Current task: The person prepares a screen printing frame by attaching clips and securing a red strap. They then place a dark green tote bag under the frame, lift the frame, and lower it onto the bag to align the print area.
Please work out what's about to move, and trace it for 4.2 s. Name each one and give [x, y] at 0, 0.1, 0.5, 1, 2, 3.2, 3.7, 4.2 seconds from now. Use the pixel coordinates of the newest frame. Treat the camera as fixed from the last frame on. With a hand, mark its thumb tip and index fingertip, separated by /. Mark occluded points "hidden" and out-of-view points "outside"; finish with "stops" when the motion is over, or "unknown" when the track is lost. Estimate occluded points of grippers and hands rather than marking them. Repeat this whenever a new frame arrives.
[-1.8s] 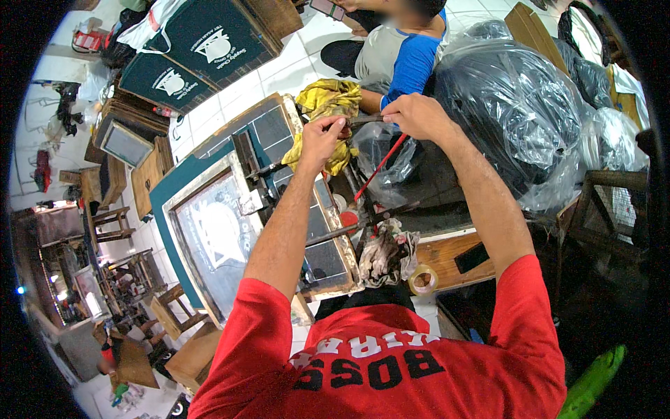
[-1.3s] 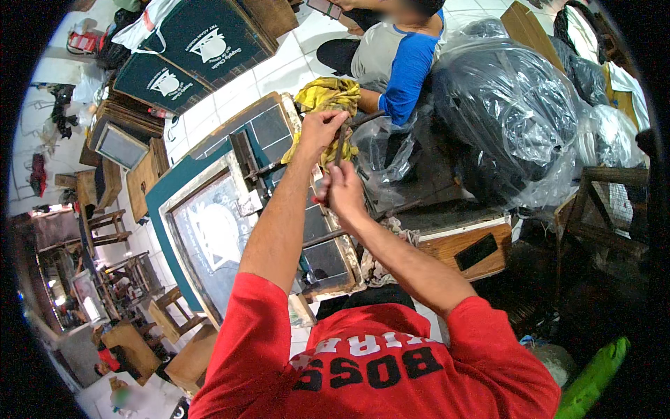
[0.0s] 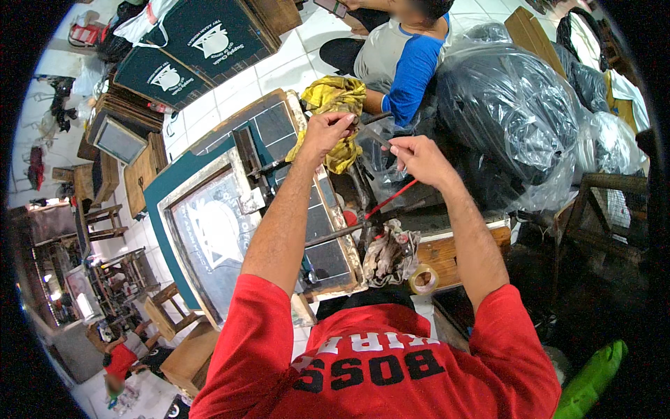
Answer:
metal wrench: [377, 137] [379, 137] [368, 150] [358, 150] [362, 166] [357, 172] [417, 106] [395, 74]
red strap: [392, 198] [392, 198] [392, 198] hidden hidden [362, 214] [366, 214] [380, 174]
left hand: [352, 117]/[353, 118] [352, 116]/[353, 118] [355, 115]/[355, 117] [349, 114]/[351, 117] [359, 131]/[368, 142] [347, 129]/[360, 133] [354, 220]/[367, 199] [340, 214]/[344, 201]
right hand: [392, 149]/[387, 149] [394, 147]/[387, 149] [374, 164]/[365, 167] [353, 165]/[350, 174] [348, 182]/[355, 183] [365, 166]/[375, 176] [404, 88]/[424, 135] [384, 79]/[375, 76]

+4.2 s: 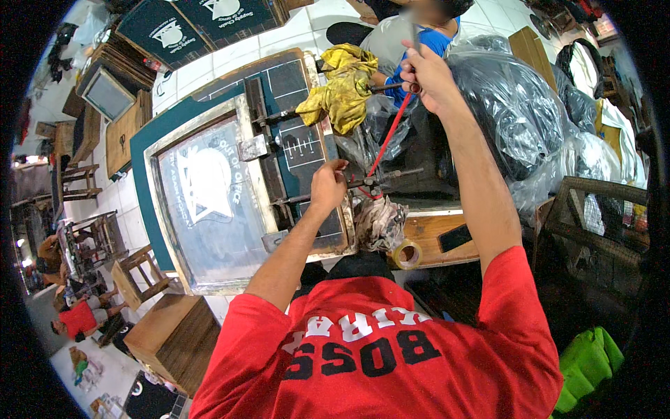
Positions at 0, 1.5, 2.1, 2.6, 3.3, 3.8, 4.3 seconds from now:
red strap: [390, 133] [360, 124] [346, 137] [355, 129] [347, 130] [353, 130] [358, 132]
left hand: [338, 175]/[342, 163] [361, 141]/[358, 141] [351, 104]/[346, 105] [359, 127]/[351, 124] [344, 111]/[344, 117] [351, 110]/[347, 114] [353, 149]/[348, 153]
right hand: [407, 52]/[397, 49] [380, 193]/[378, 191] [379, 203]/[375, 200] [383, 196]/[378, 192] [381, 201]/[378, 197] [384, 205]/[385, 197] [386, 198]/[384, 195]

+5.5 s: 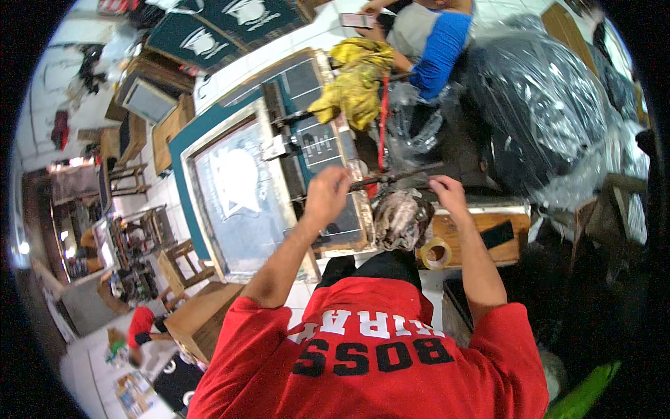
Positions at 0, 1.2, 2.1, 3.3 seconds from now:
left hand: [348, 178]/[346, 171] [242, 327]/[240, 322] [183, 295]/[184, 293] [160, 197]/[162, 192]
right hand: [432, 184]/[429, 178] [253, 238]/[247, 235] [207, 289]/[206, 286] [211, 218]/[212, 213]

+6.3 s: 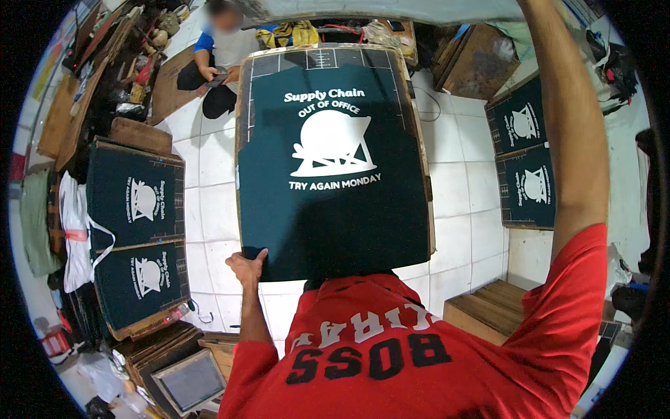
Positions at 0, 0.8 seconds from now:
wooden screen printing frame: [377, 8] [352, 13]

